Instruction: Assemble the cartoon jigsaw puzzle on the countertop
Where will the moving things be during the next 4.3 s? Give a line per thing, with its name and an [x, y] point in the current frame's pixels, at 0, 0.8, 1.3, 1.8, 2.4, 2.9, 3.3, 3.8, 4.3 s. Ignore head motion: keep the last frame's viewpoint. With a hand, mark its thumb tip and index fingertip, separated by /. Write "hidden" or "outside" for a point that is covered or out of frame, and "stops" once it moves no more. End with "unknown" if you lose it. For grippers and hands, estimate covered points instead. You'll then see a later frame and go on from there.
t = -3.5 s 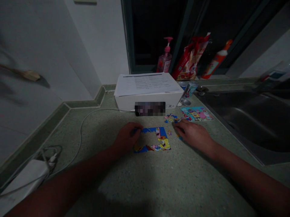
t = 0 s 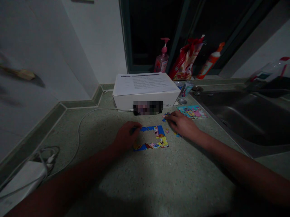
yellow cartoon puzzle piece: hidden [169, 120] [170, 121] [169, 122] [160, 135] [159, 139] stops
right hand: [170, 121]/[165, 119] [171, 122]/[169, 120] [171, 121]/[170, 120] [172, 124]/[172, 122] [165, 136]/[163, 134] [163, 141]/[159, 138] [163, 141]/[159, 138] [163, 140]/[158, 139] [163, 140]/[161, 142]

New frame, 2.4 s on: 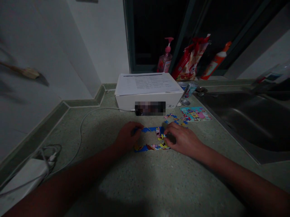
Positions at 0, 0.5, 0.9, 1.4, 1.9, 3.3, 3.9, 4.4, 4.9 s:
right hand: [167, 138]/[165, 136] [165, 142]/[161, 139] [165, 143]/[161, 140] [165, 141]/[160, 140] [165, 142]/[163, 144] [176, 128]/[175, 131] [176, 128]/[175, 131] [183, 124]/[182, 127] [192, 123]/[192, 128]

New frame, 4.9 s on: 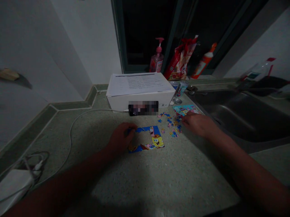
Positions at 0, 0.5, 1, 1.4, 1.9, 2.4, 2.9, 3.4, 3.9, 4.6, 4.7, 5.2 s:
right hand: [184, 121]/[185, 125] [179, 122]/[179, 124] [172, 124]/[171, 125] [171, 124]/[171, 126] [172, 125]/[171, 125] [172, 125]/[170, 126] [172, 125]/[169, 125] [172, 125]/[169, 125] [172, 125]/[169, 125] [173, 126]/[170, 126] [173, 126]/[170, 126] [176, 124]/[174, 126]

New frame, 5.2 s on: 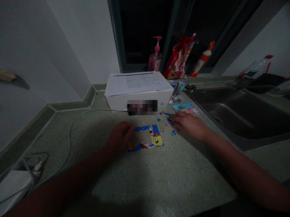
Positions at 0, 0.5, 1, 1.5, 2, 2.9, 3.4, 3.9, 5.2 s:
right hand: [175, 123]/[173, 125] [177, 122]/[175, 125] [170, 125]/[168, 125] [169, 125]/[168, 125] [175, 122]/[171, 123] [176, 126]/[174, 128] [176, 128]/[174, 129] [173, 127]/[168, 128] [176, 127]/[174, 129]

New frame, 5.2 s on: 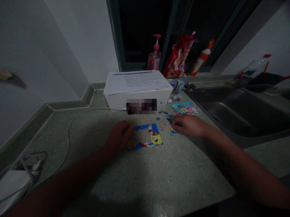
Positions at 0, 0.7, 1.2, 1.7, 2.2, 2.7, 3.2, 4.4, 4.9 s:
pink and yellow puzzle piece: hidden hidden hidden hidden [169, 127] [170, 127] [168, 128] [151, 137] [151, 137]
right hand: [175, 126]/[173, 128] [172, 128]/[171, 130] [170, 128]/[172, 130] [174, 128]/[168, 128] [172, 128]/[168, 127] [172, 129]/[169, 127] [172, 130]/[169, 127] [156, 140]/[151, 137] [155, 139]/[150, 137]

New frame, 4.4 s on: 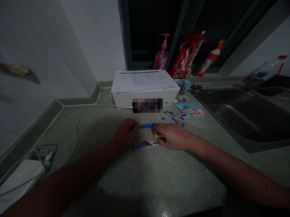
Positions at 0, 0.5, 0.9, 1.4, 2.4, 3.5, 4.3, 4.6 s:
right hand: [160, 139]/[156, 136] [160, 138]/[155, 136] [158, 138]/[153, 136] [158, 139]/[154, 136] [160, 139]/[155, 138] [171, 124]/[170, 126] stops

